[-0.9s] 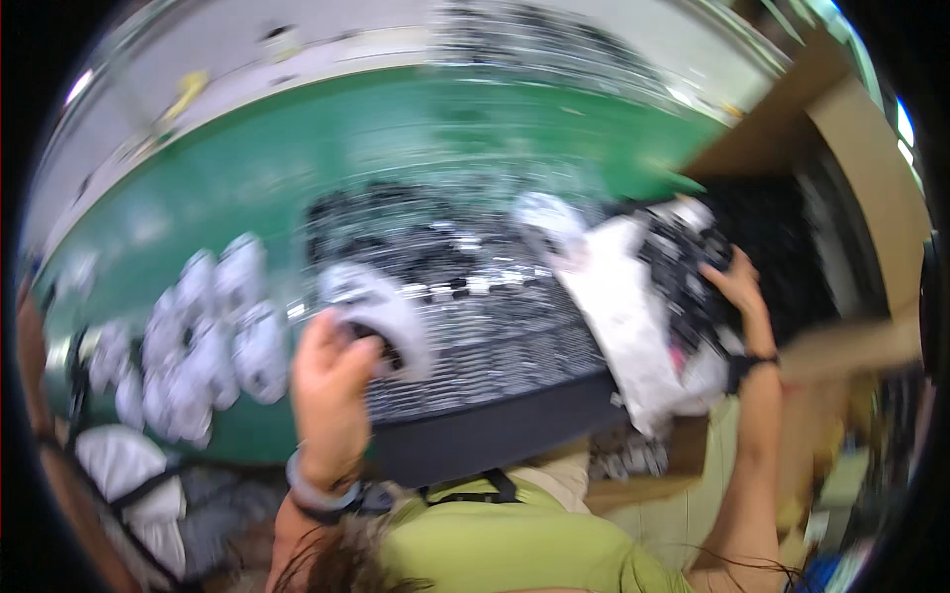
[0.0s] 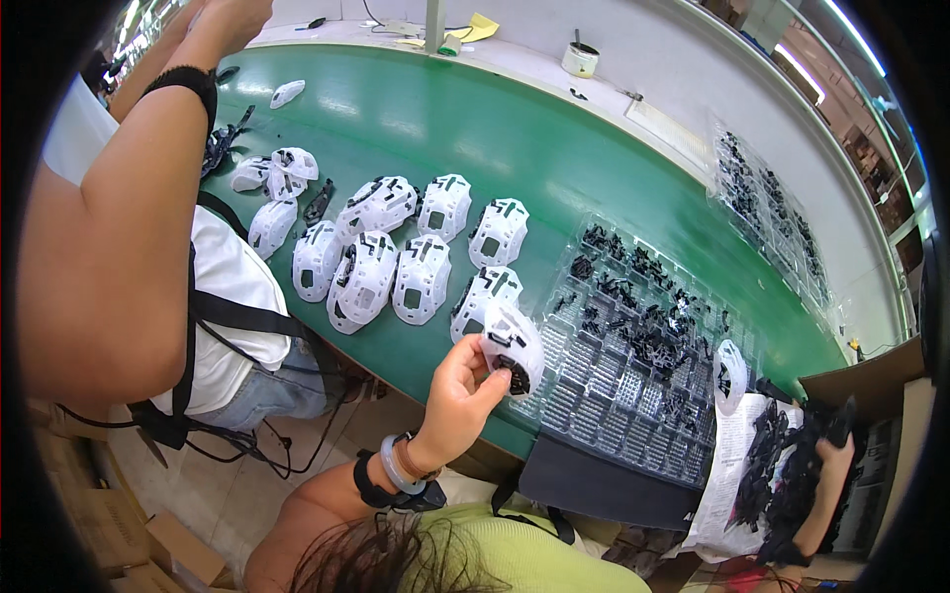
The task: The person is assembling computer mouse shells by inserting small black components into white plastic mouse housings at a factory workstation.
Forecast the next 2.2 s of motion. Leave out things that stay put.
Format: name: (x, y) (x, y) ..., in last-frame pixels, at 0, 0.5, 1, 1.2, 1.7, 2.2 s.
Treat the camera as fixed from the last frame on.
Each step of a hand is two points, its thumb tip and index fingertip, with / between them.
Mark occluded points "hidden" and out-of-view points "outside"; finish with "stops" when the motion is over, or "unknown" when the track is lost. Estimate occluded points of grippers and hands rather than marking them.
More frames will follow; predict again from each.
white mouse shell with black inserts: (512, 350) (517, 352) (507, 345) (481, 354) (659, 339) (650, 339)
bunch of black plastic parts: (839, 427) (393, 136) (324, 206) stops
left hand: (511, 372)/(512, 348) (506, 376)/(505, 351) (492, 361)/(487, 351) (468, 356)/(471, 315) (653, 335)/(654, 318) (652, 356)/(648, 330)
right hand: (821, 442)/(832, 421) (377, 161)/(390, 148) (423, 169)/(431, 169) (694, 307)/(683, 279) (682, 418)/(689, 399) (670, 426)/(668, 402)

